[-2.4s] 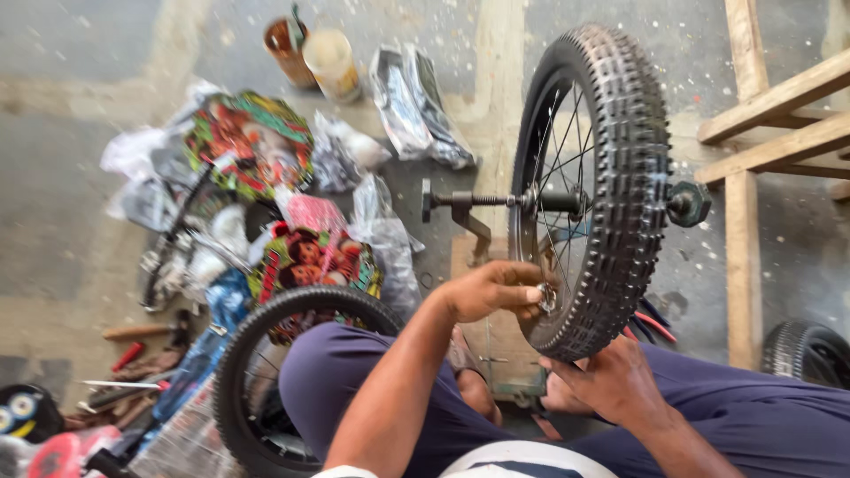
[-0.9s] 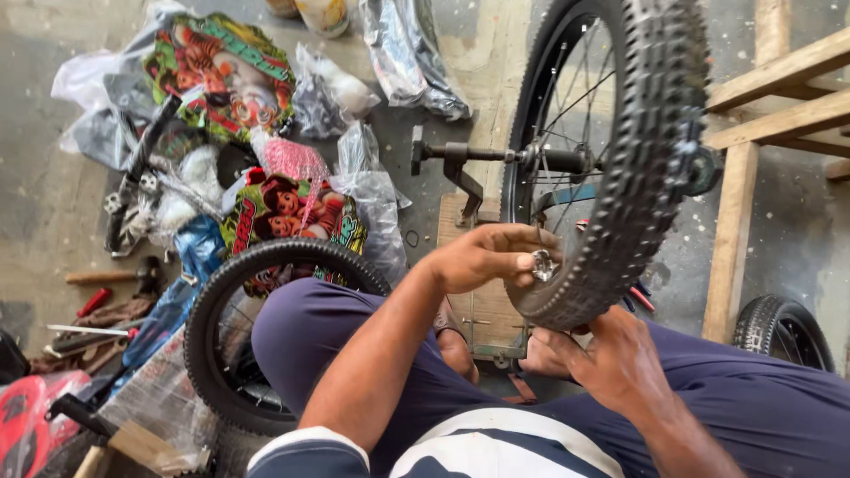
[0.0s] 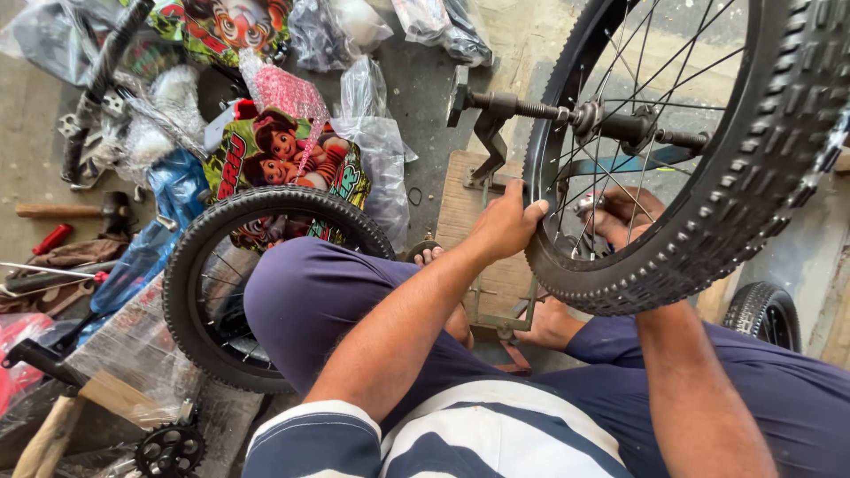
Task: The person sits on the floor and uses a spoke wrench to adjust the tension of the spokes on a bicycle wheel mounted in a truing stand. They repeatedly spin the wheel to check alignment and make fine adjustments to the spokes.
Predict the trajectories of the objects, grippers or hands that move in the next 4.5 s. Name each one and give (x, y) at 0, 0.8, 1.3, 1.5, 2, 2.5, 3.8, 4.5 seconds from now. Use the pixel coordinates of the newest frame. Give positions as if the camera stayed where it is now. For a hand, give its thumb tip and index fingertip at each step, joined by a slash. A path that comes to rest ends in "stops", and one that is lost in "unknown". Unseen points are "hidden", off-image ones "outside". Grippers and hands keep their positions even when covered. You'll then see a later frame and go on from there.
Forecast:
small round metal spoke wrench: (588, 208) (568, 206) (563, 211) (563, 205) (563, 205) (554, 205) (563, 212) (559, 203)
left hand: (542, 204)/(522, 192) (544, 204)/(524, 190) (546, 206)/(524, 194) (541, 205)/(522, 191) (542, 202)/(524, 189) (538, 213)/(544, 192) (554, 224)/(545, 200) (543, 214)/(525, 182)
right hand: (594, 211)/(607, 195) (556, 222)/(580, 192) (561, 228)/(568, 197) (558, 214)/(557, 209) (554, 214)/(561, 200) (555, 215)/(562, 200) (568, 218)/(570, 196) (570, 212)/(566, 189)

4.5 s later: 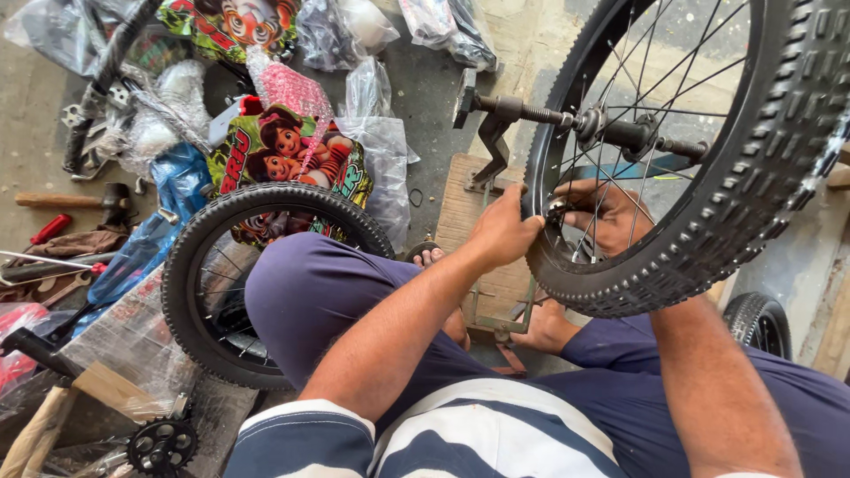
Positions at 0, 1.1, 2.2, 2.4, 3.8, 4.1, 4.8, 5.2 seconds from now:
black spoked bicycle wheel with knobby tire: (671, 135) (667, 134) (671, 121) (670, 124) (670, 135) (666, 133) (666, 120) (660, 116)
small round metal spoke wrench: (555, 208) (565, 230) (583, 237) (584, 235) (564, 212) (574, 226) (576, 246) (586, 243)
left hand: (539, 219)/(521, 187) (560, 190)/(563, 176) (578, 235)/(574, 216) (586, 244)/(604, 232) (546, 210)/(531, 199) (576, 231)/(570, 204) (580, 248)/(565, 222) (584, 239)/(607, 212)
right hand: (566, 218)/(562, 196) (577, 228)/(578, 208) (549, 308)/(562, 280) (581, 311)/(602, 280) (573, 216)/(576, 201) (577, 252)/(581, 223) (562, 320)/(577, 296) (590, 312)/(611, 293)

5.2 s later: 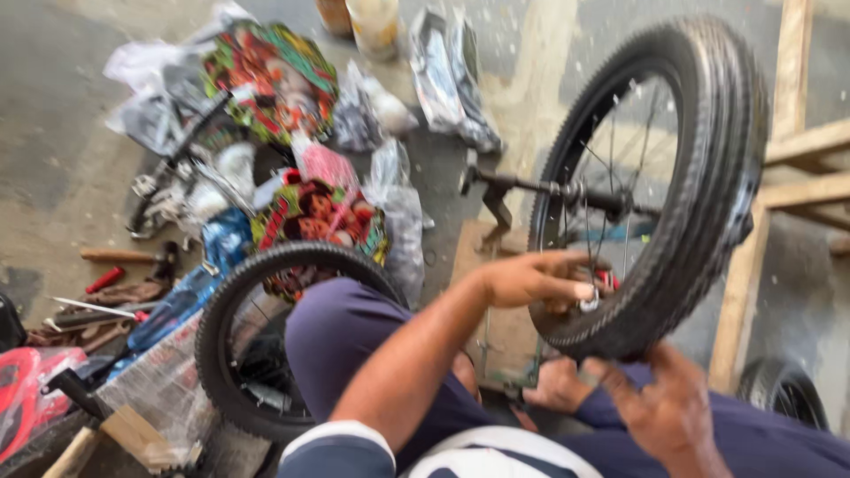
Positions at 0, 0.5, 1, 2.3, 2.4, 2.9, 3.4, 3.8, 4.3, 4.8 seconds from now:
black spoked bicycle wheel with knobby tire: (641, 193) (651, 210) (650, 209) (646, 213) (647, 212) (647, 206) (636, 212) (648, 201) (637, 214) (650, 208)
small round metal spoke wrench: (587, 299) (571, 286) (562, 285) (562, 289) (561, 289) (567, 291) (573, 292) (583, 295) (572, 305) (576, 269)
left hand: (584, 294)/(605, 273) (570, 295)/(564, 266) (559, 244)/(557, 231) (566, 270)/(565, 260) (564, 290)/(574, 270) (587, 289)/(562, 270) (577, 294)/(555, 283) (591, 294)/(595, 255) (566, 295)/(548, 262) (544, 268)/(529, 249)
right hand: (594, 364)/(614, 348) (581, 279)/(579, 267) (573, 288)/(572, 267) (575, 302)/(565, 281) (577, 331)/(569, 312) (545, 355)/(558, 326) (546, 355)/(562, 331) (572, 363)/(585, 343) (584, 301)/(579, 282) (577, 271)/(580, 258)

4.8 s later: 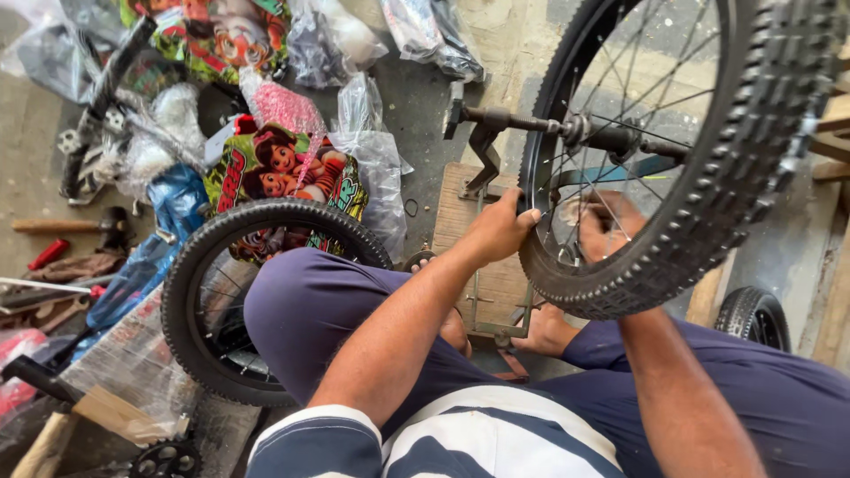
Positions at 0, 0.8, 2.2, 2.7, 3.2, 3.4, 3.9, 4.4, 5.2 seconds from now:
black spoked bicycle wheel with knobby tire: (657, 139) (659, 142) (641, 132) (639, 147) (620, 135) (630, 135) (651, 141) (661, 135) (652, 137)
small round metal spoke wrench: (572, 212) (551, 216) (552, 230) hidden hidden hidden (572, 248) (593, 244) (553, 237)
left hand: (537, 214)/(520, 192) (539, 222)/(524, 205) (543, 228)/(523, 200) (547, 245)/(535, 204) (573, 236)/(557, 220) (582, 234)/(565, 213) (588, 257)/(571, 228) (586, 254)/(617, 214) (544, 192)/(546, 177)
right hand: (573, 215)/(576, 200) (556, 220)/(555, 200) (555, 232)/(564, 216) (559, 231)/(553, 219) (556, 295)/(558, 278) (533, 299)/(550, 279) (542, 318)/(559, 296) (578, 322)/(597, 291) (563, 237)/(565, 214)

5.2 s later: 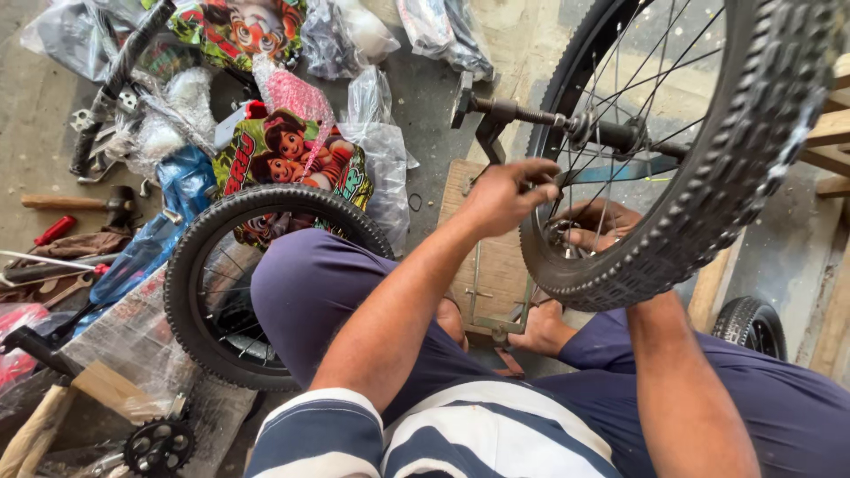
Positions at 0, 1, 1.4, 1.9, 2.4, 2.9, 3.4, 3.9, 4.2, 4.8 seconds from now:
small round metal spoke wrench: (558, 234) (563, 228) (578, 217) (569, 220) (565, 225) (568, 230) (569, 218) hidden hidden hidden
left hand: (551, 188)/(553, 173) (561, 201)/(564, 188) (565, 201)/(565, 190) (565, 200)/(567, 189) (569, 208)/(574, 196) (575, 228)/(560, 201) (575, 229)/(569, 198) (575, 235)/(574, 205) (570, 238)/(573, 208) (598, 251)/(586, 217)
right hand: (568, 234)/(571, 211) (571, 231)/(589, 209) (588, 214)/(586, 199) (566, 216)/(563, 198) (568, 229)/(569, 211) (538, 295)/(539, 283) (550, 304)/(561, 279) (549, 305)/(564, 283) (550, 305)/(566, 283) (563, 317)/(579, 292)

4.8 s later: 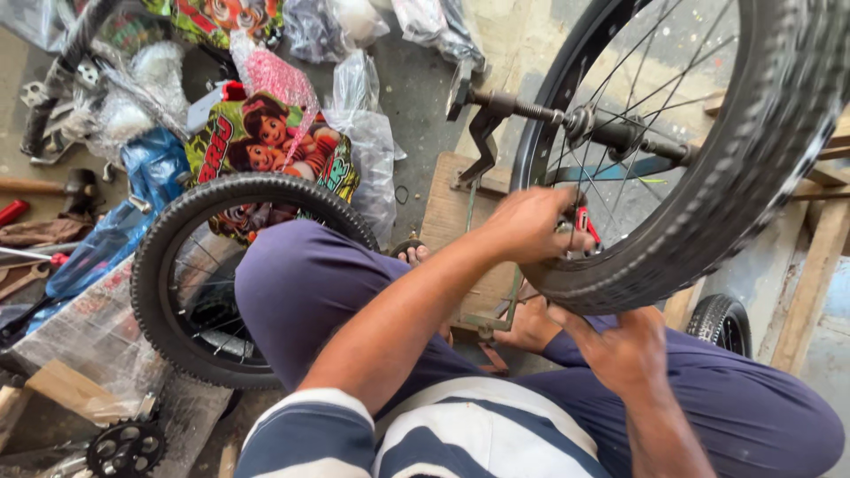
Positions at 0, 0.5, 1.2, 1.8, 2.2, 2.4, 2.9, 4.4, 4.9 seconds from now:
small round metal spoke wrench: hidden (568, 227) (558, 221) (549, 205) (561, 222) hidden hidden (564, 203) (550, 201)
left hand: (591, 245)/(579, 209) (564, 243)/(556, 206) (555, 174)/(555, 161) (552, 176)/(552, 164) (558, 204)/(544, 184) (568, 228)/(561, 212) (572, 221)/(542, 204) (558, 194)/(549, 155) (556, 198)/(548, 161)
right hand: (556, 312)/(573, 287) (586, 222)/(590, 207) (572, 216)/(571, 197) (554, 204)/(554, 190) (554, 234)/(571, 203) (535, 290)/(544, 270) (534, 287)/(531, 271) (571, 196)/(577, 182) (550, 211)/(561, 189)

